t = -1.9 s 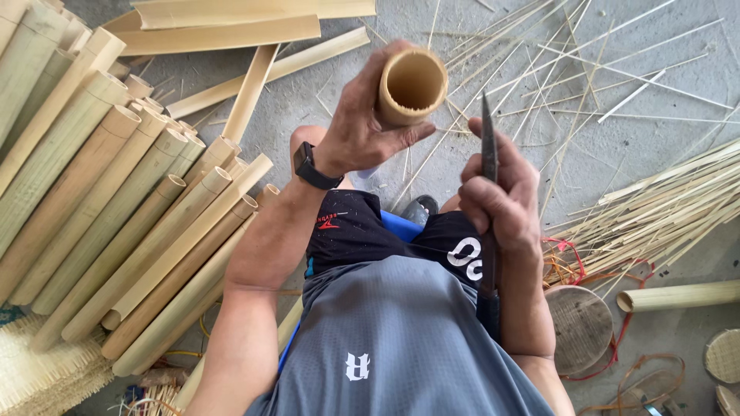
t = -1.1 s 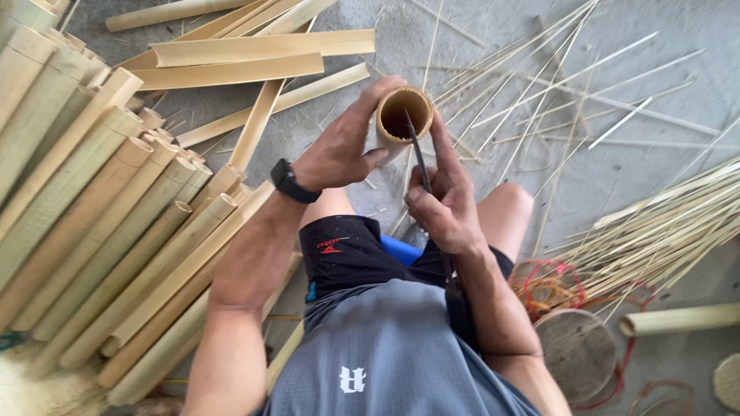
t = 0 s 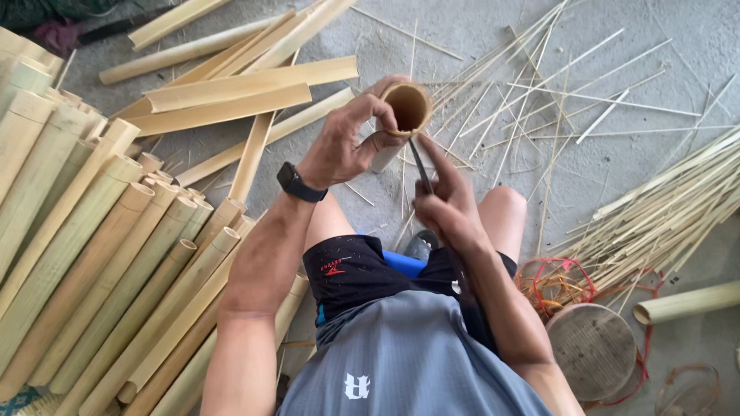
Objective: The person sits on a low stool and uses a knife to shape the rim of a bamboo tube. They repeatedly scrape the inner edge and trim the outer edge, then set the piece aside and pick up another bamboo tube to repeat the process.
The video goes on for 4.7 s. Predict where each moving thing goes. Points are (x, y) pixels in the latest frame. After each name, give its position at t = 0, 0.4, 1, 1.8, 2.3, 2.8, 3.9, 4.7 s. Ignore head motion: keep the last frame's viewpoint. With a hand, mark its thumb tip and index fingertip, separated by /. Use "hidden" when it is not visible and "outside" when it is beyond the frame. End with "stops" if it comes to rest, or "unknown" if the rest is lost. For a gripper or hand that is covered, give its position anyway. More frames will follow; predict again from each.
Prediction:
bamboo tube: (400, 116) (389, 126) (392, 138) (384, 132) (382, 136) (385, 136) (372, 129) (386, 149)
long dark knife: (439, 225) (428, 211) (421, 219) (424, 228) (415, 216) (415, 218) (412, 224) (421, 229)
left hand: (398, 130)/(391, 114) (395, 157)/(387, 142) (395, 164)/(388, 150) (386, 163)/(380, 150) (386, 165)/(380, 150) (389, 166)/(384, 151) (376, 157)/(370, 144) (386, 178)/(383, 169)
right hand: (418, 202)/(423, 125) (409, 192)/(432, 115) (402, 199)/(428, 118) (395, 193)/(407, 116) (405, 203)/(424, 124) (403, 206)/(423, 125) (397, 196)/(406, 127) (403, 217)/(417, 126)

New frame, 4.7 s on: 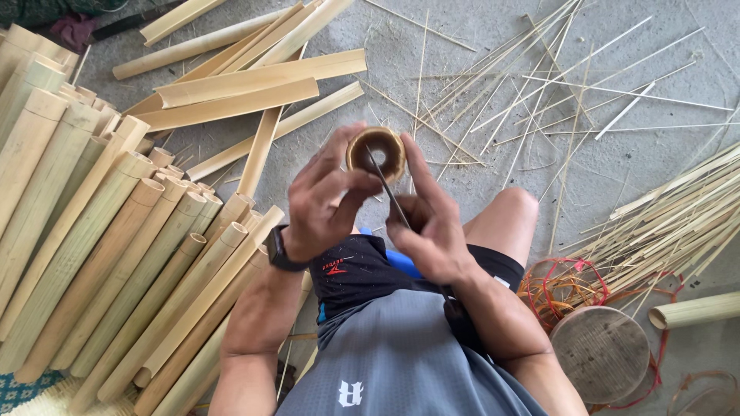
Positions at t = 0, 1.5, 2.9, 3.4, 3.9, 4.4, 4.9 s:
bamboo tube: (376, 156) (368, 140) (368, 143) (370, 151) (363, 139) (365, 147) (364, 141)
left hand: (377, 185)/(372, 176) (372, 172)/(362, 161) (372, 172)/(363, 161) (378, 184)/(369, 171) (369, 169)/(361, 157) (375, 176)/(365, 163) (369, 176)/(358, 163)
right hand: (395, 224)/(409, 131) (382, 189)/(385, 132) (397, 215)/(407, 131) (391, 219)/(405, 128) (389, 201)/(396, 130) (389, 215)/(404, 130) (380, 204)/(391, 129)

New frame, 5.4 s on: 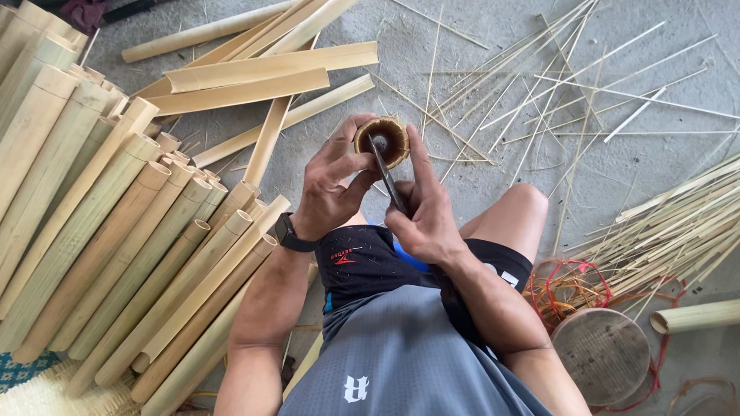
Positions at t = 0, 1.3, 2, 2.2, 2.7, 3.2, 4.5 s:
bamboo tube: (382, 143) (379, 137) (388, 130) (387, 127) (400, 138) (329, 158) (373, 150)
long dark knife: (413, 231) (418, 238) (427, 234) (429, 234) (442, 239) (550, 208) (419, 238)
scored bamboo half: hidden hidden hidden hidden hidden (542, 114) (268, 78)
left hand: (385, 175)/(379, 159) (389, 165)/(368, 150) (399, 156)/(373, 146) (400, 152)/(373, 142) (420, 172)/(393, 162) (335, 193)/(310, 182) (389, 179)/(382, 167)
right hand: (402, 215)/(422, 131) (389, 186)/(401, 123) (382, 162)/(387, 153) (387, 168)/(389, 145) (397, 165)/(404, 126) (561, 158)/(572, 146) (406, 226)/(404, 158)

